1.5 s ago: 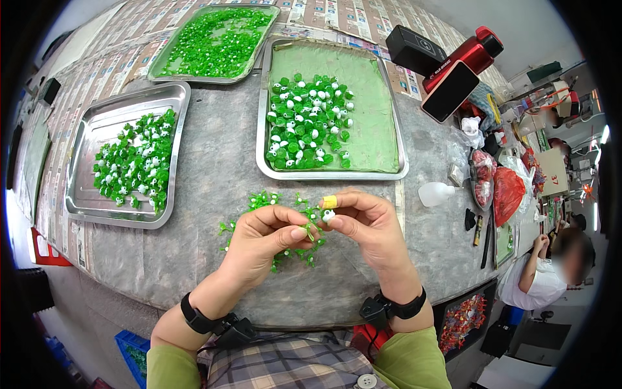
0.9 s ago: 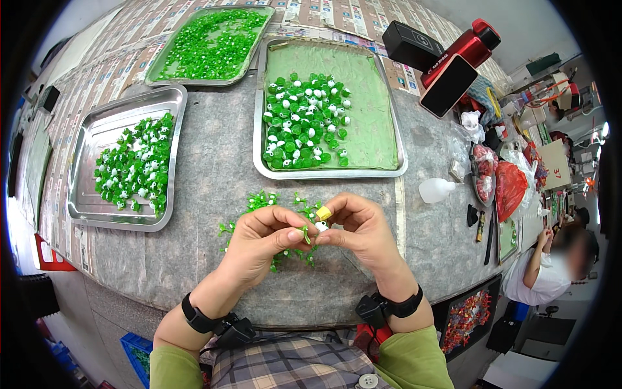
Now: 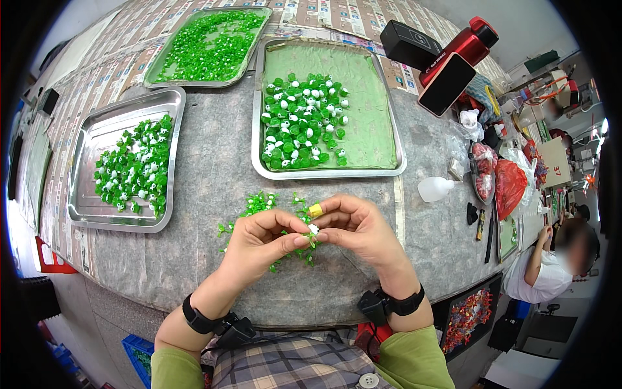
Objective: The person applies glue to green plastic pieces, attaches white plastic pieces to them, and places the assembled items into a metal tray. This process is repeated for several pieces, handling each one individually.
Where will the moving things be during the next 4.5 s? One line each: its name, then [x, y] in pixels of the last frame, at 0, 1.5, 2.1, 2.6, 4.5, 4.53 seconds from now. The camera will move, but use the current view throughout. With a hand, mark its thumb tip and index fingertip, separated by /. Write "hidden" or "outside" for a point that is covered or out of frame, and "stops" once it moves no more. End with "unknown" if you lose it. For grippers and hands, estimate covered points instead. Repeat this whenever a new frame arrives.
translucent white glue bottle: [434, 189] [434, 189] [434, 189] [434, 189] [389, 227] [387, 228]
left hand: [303, 239]/[305, 230] [303, 239]/[297, 230] [301, 235]/[294, 229] [151, 170]/[166, 156] [284, 217]/[288, 212] [284, 217]/[288, 213]
right hand: [321, 232]/[315, 212] [319, 232]/[309, 219] [316, 228]/[306, 217] [331, 224]/[334, 214] [378, 254]/[414, 199] [376, 254]/[412, 200]

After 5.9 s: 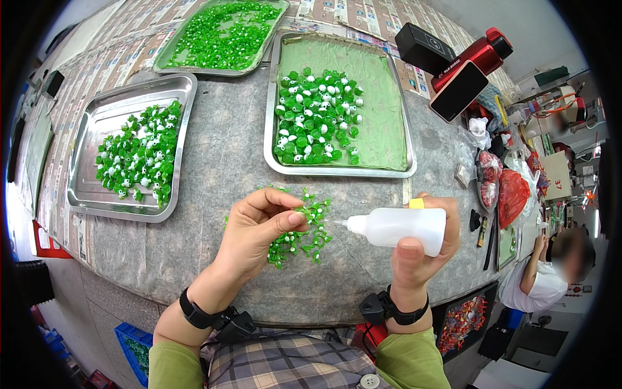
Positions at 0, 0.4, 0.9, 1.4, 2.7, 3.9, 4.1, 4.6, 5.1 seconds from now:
translucent white glue bottle: [402, 229] [409, 224] [445, 189] stops
small green plastic sprig: [301, 212] [303, 211] [299, 204] [298, 201] [309, 210] [235, 170] [148, 150] hidden hidden
white and green plastic panda piece: [353, 152] [353, 152] [353, 152] hidden [326, 212] [240, 164] [146, 142] hidden hidden
small green plastic sprig: hidden hidden hidden hidden hidden hidden hidden [336, 215] [304, 217]
left hand: [297, 214]/[298, 204] [297, 213]/[296, 203] [292, 208]/[293, 199] [289, 204]/[290, 197] [296, 212]/[298, 205] [231, 176]/[239, 171] [149, 153]/[166, 140] [262, 199]/[270, 185] [303, 224]/[305, 207]
right hand: [392, 248]/[419, 206] [403, 240]/[425, 203] [442, 189]/[451, 178] [363, 151]/[375, 135] [333, 221]/[332, 202] [337, 208]/[338, 198] [328, 227]/[331, 219] [339, 222]/[343, 216] [368, 205]/[370, 193]

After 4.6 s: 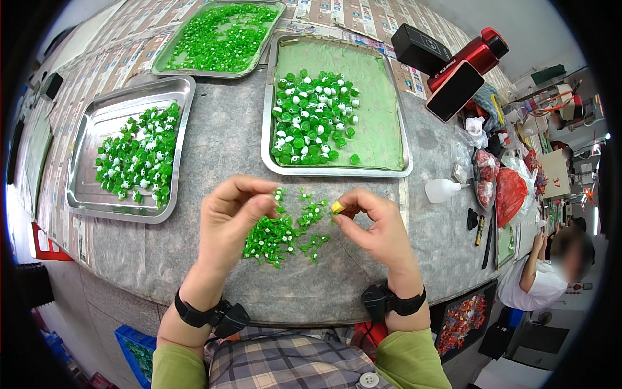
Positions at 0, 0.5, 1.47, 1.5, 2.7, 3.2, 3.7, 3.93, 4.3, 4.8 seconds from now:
translucent white glue bottle: [440, 191] [440, 191] [430, 212] [431, 216] [395, 222] [395, 226] [455, 177] [442, 189] stops
small green plastic sprig: [333, 215] [302, 217] [304, 216] [303, 217] [303, 213] [302, 210] [298, 204] [299, 204] [295, 204] [305, 214]
white and green plastic panda piece: [355, 159] [355, 159] [355, 159] [355, 159] [355, 159] [355, 159] [355, 159] [355, 159] [355, 159] [333, 199]
left hand: [261, 199]/[269, 185] [301, 224]/[303, 207] [292, 211]/[299, 205] [292, 211]/[298, 207] [294, 212]/[298, 213] [294, 211]/[295, 202] [289, 208]/[292, 200] [291, 207]/[294, 199] [288, 205]/[290, 198] [294, 212]/[298, 204]
right hand: [337, 221]/[341, 215] [365, 205]/[367, 193] [434, 232]/[442, 195] [429, 237]/[441, 196] [379, 242]/[414, 202] [384, 244]/[410, 206] [453, 184]/[460, 171] [440, 189]/[449, 178] [389, 162]/[397, 151] [344, 194]/[342, 182]

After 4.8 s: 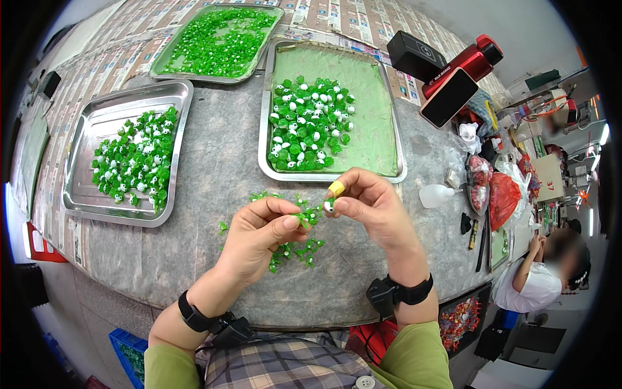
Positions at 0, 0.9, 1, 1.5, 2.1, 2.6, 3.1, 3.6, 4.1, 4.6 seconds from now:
translucent white glue bottle: [434, 195] [434, 195] [434, 195] [434, 195] [434, 195] [434, 195] [434, 195] [448, 192] [395, 238] [384, 234]
small green plastic sprig: [302, 220] [304, 219] [304, 222] [309, 231] hidden hidden hidden hidden hidden hidden
white and green plastic panda piece: [329, 205] [314, 220] [313, 223] [318, 229] hidden hidden hidden hidden hidden hidden
small green plastic sprig: hidden hidden hidden hidden hidden [322, 217] [282, 201] [301, 219] stops
left hand: [291, 218]/[296, 209] [298, 221]/[298, 214] [300, 226]/[299, 217] [304, 236]/[301, 228] [163, 157]/[184, 147] [300, 219]/[310, 216] [271, 199]/[282, 192] [290, 214]/[295, 209] [293, 218]/[296, 214] [293, 217]/[297, 215]
right hand: [341, 200]/[338, 188] [323, 227]/[322, 211] [322, 229]/[319, 213] [324, 230]/[313, 215] [328, 207]/[330, 200] [328, 221]/[327, 211] [480, 202]/[487, 198] [440, 196]/[443, 179] [371, 265]/[413, 216] [357, 255]/[401, 214]

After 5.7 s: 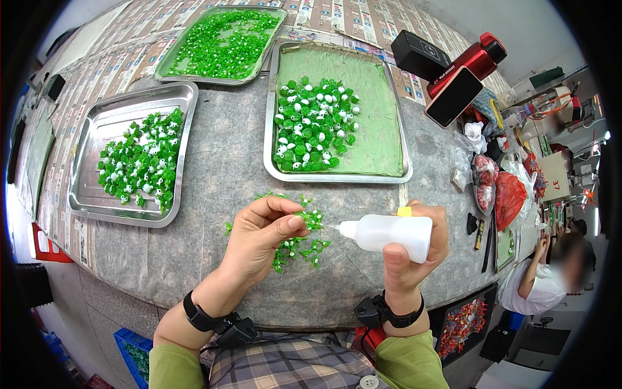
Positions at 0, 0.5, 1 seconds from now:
translucent white glue bottle: [390, 235] [449, 184] hidden
right hand: [374, 254]/[407, 215] [445, 189]/[452, 177] [395, 169]/[401, 159]

